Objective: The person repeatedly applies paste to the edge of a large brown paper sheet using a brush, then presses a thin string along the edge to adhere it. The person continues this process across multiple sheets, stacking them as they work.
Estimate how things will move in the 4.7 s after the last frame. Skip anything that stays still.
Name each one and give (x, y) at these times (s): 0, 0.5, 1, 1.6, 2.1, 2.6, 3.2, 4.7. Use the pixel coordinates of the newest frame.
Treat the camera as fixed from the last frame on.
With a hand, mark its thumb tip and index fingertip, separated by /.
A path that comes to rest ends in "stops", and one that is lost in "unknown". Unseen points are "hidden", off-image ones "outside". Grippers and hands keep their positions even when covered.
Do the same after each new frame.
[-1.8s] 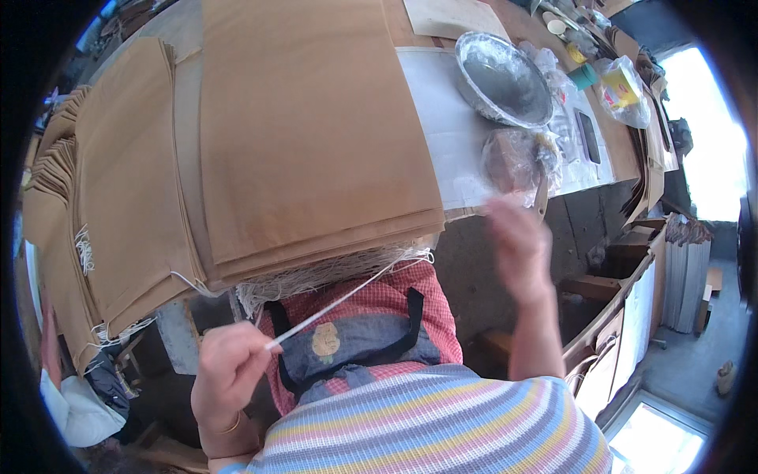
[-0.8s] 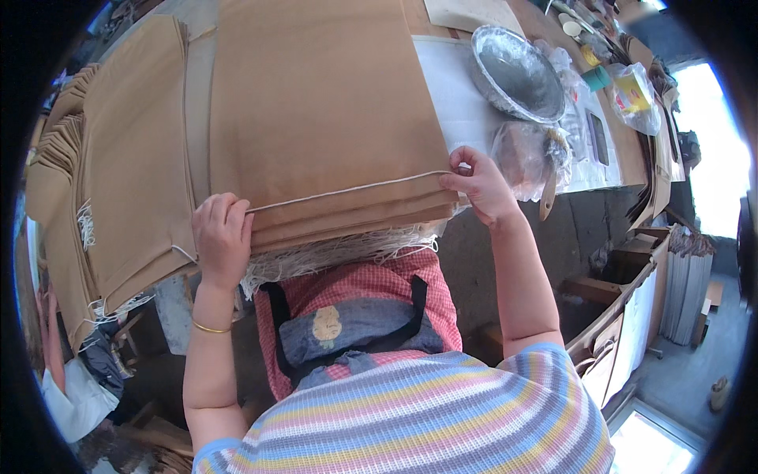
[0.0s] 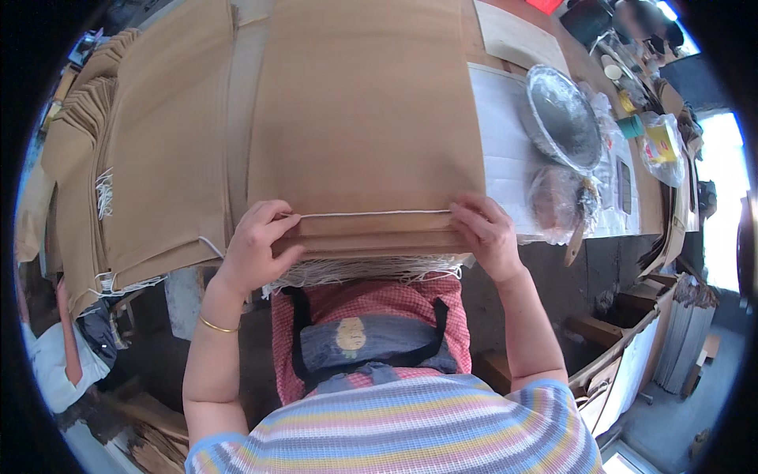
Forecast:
wooden-handled paste brush: (580, 225) (580, 225) (580, 225) (580, 225) (580, 225) (588, 204) (582, 132) (323, 217)
large brown paper sheet: (367, 95) (363, 85) (373, 85) (337, 82) (163, 126) (174, 128) stops
left hand: (293, 244)/(295, 218) (288, 204)/(276, 196) (291, 219)/(261, 186) (252, 252)/(248, 259) (112, 259)/(118, 264) (194, 246)/(181, 225) (253, 232)/(244, 199) (289, 269)/(288, 265)
right hand: (465, 217)/(467, 203) (454, 195)/(459, 167) (462, 204)/(490, 181) (483, 218)/(481, 209) (231, 218)/(240, 191) (575, 238)/(567, 211) (576, 128)/(577, 136) (332, 221)/(330, 211)

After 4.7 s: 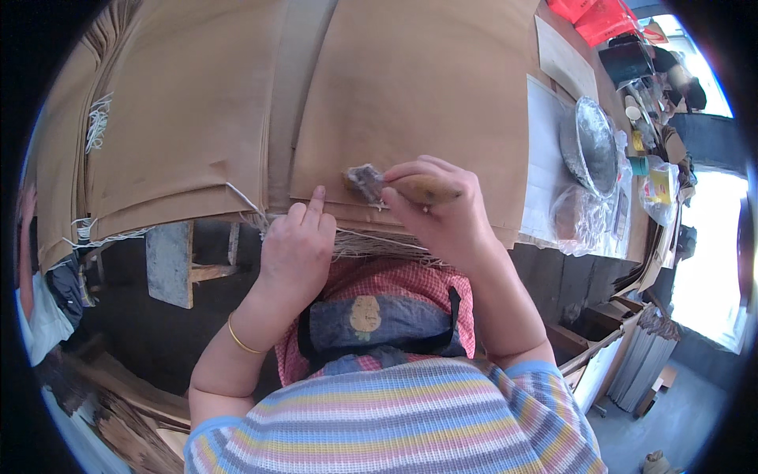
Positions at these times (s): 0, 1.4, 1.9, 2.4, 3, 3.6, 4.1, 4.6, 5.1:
wooden-handled paste brush: (400, 187) (593, 244) stops
large brown paper sheet: (420, 89) (420, 89) (420, 89) (421, 82) (419, 80) (427, 64) (436, 61) (268, 51) (198, 59)
thin white string: hidden (443, 237) (431, 189) (424, 190) (284, 184) hidden hidden hidden hidden
left hand: (318, 236)/(319, 231) (308, 210)/(306, 205) (317, 173)/(318, 160) (326, 202)/(339, 175) (387, 241)/(386, 170) (313, 177)/(296, 139) (303, 183)/(281, 150) (138, 217)/(148, 231) (94, 199)/(92, 208)
right hand: (402, 194)/(403, 182) (519, 259)/(516, 249) (504, 216)/(512, 211) (494, 215)/(502, 201) (409, 217)/(436, 170) (495, 198)/(513, 186) (529, 209)/(529, 198) (413, 166)/(409, 153) (297, 234)/(285, 194)

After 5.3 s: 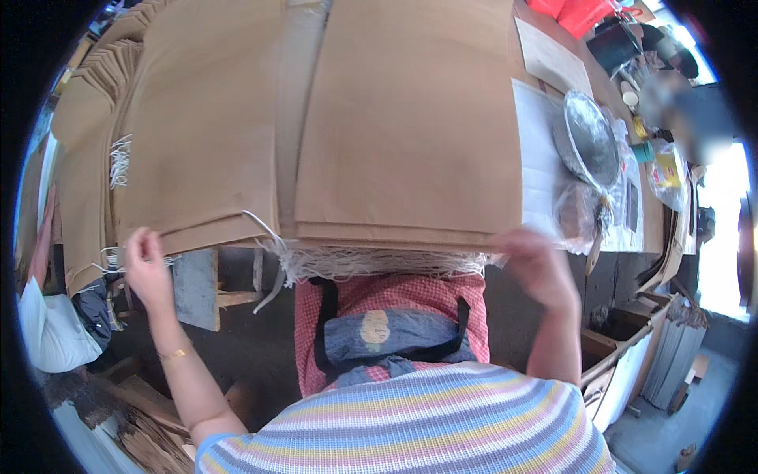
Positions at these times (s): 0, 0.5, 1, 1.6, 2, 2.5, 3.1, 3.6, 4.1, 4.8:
wooden-handled paste brush: (598, 235) (620, 244) (411, 196) (509, 197) (596, 233) stops
large brown paper sheet: (412, 101) (412, 101) (412, 101) (412, 101) (412, 101) (412, 101) (412, 101) (429, 112) (417, 101) (427, 97)
thin white string: hidden hidden (381, 273) (405, 256) (422, 274) (430, 255) (427, 205) (429, 206) hidden hidden
left hand: (151, 234)/(141, 231) (350, 274)/(352, 267) (335, 282)/(332, 277) (330, 239)/(330, 228) (338, 286)/(338, 286) (297, 243)/(298, 239) (314, 203)/(315, 190) (323, 217)/(339, 203) (325, 191)/(314, 189) (311, 195)/(296, 168)
right hand: (513, 268)/(499, 250) (616, 244)/(620, 237) (401, 185)/(405, 193) (502, 186)/(512, 198) (593, 237)/(594, 225) (521, 271)/(517, 263) (505, 224)/(518, 220) (502, 220)/(517, 213) (488, 201)/(494, 191) (500, 208)/(519, 196)

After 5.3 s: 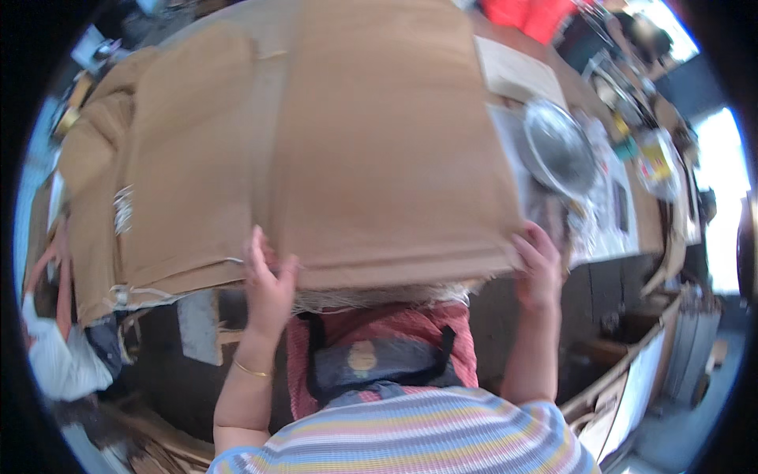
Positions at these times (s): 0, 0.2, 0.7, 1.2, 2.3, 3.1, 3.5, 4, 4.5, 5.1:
wooden-handled paste brush: (568, 235) (568, 235) (568, 235) (568, 235) (585, 161) (400, 258) (354, 251) (483, 230) (575, 242) (572, 247)
large brown paper sheet: (388, 130) (378, 130) (185, 151) (191, 154) stops
thin white string: hidden hidden hidden hidden hidden (367, 306) (366, 294) (375, 294) (390, 299) (372, 347)
left hand: (291, 257)/(271, 230) (300, 278)/(297, 285) (125, 278)/(131, 288) (202, 265)/(190, 242) (321, 308)/(320, 295) (321, 322)/(320, 317) (312, 296)/(311, 292) (305, 295)/(306, 292) (316, 309)/(316, 308) (349, 362)/(347, 352)
right hand: (511, 239)/(510, 229) (502, 249)/(502, 237) (267, 232)/(268, 216) (540, 268)/(523, 247) (579, 151)/(582, 164) (411, 268)/(410, 256) (357, 255)/(358, 242) (479, 227)/(485, 231) (578, 252)/(576, 237) (385, 360)/(375, 334)

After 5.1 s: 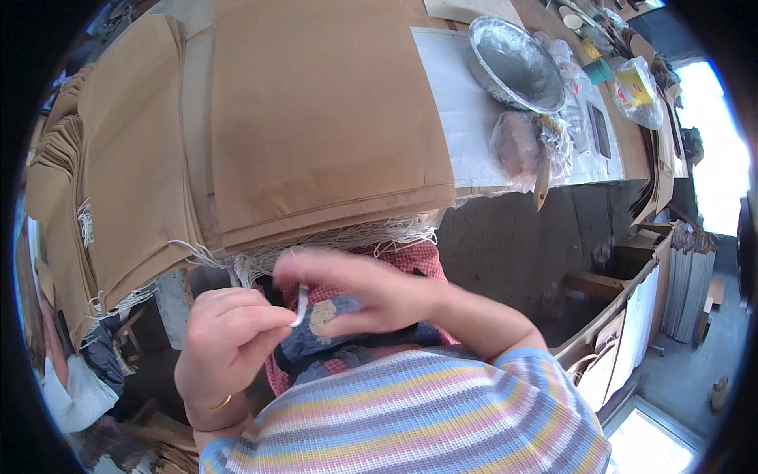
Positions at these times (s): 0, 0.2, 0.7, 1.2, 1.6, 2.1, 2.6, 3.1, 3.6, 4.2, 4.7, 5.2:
wooden-handled paste brush: (545, 168) (545, 168) (545, 168) (545, 168) (545, 168) (545, 168) (545, 168) (545, 168) (545, 168) (545, 168) (546, 163) (516, 187)
large brown paper sheet: (322, 101) (322, 101) (322, 101) (318, 90) (313, 83) (312, 80) (316, 66) (312, 56) (263, 80) (130, 149) (128, 161) (128, 161)
thin white string: (302, 302) (305, 287) (338, 180) (344, 182) (326, 185) (219, 225) hidden hidden hidden hidden hidden hidden
left hand: (280, 323)/(273, 312) (234, 298)/(227, 291) (240, 211)/(237, 208) (244, 223)/(249, 205) (253, 224)/(248, 201) (318, 223)/(287, 178) (245, 210)/(227, 186) (250, 209)/(230, 184) (203, 258)/(205, 270) (110, 284)/(114, 291) (267, 294)/(266, 295) (294, 272)/(295, 269)
right hand: (327, 316)/(310, 287) (378, 291)/(368, 290) (437, 165)/(439, 158) (431, 179)/(453, 175) (416, 168)/(412, 159) (334, 217)/(337, 164) (422, 161)/(436, 141) (437, 149)/(446, 142) (425, 178)/(419, 165) (192, 212)/(198, 183) (565, 180)/(546, 152) (519, 172)/(518, 173)

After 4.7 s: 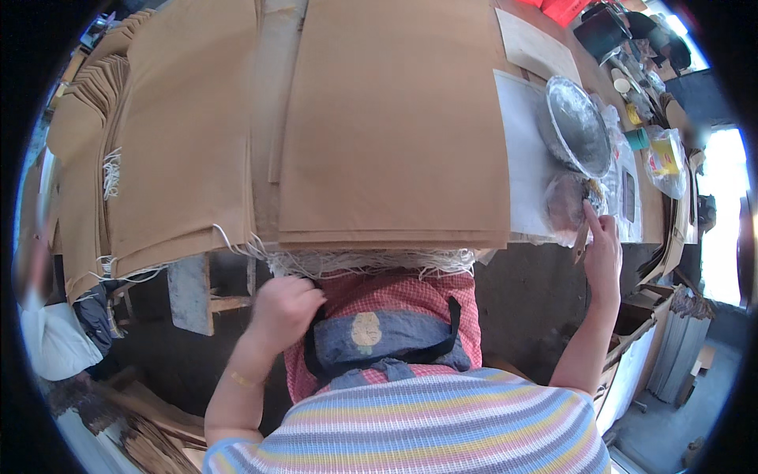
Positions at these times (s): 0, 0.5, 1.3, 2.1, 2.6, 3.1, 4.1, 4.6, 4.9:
wooden-handled paste brush: (586, 223) (572, 244) (504, 199) (588, 224) stops
large brown paper sheet: (397, 107) (397, 107) (397, 107) (397, 107) (397, 107) (430, 117) (411, 103) (420, 77) (413, 68)
thin white string: hidden hidden (386, 260) (366, 306) (410, 201) (413, 205) (508, 214) hidden hidden
left hand: (310, 296)/(309, 297) (334, 278)/(336, 275) (308, 257)/(314, 243) (305, 295)/(301, 300) (302, 205)/(299, 202) (305, 213)/(312, 201) (358, 239)/(337, 183) unknown
right hand: (597, 239)/(587, 212) (573, 230)/(572, 231) (494, 185)/(506, 200) (428, 308)/(422, 299) (500, 210)/(501, 207) (490, 222)/(509, 220) (422, 227)/(446, 181) (485, 203)/(501, 188) (487, 202)/(506, 187)

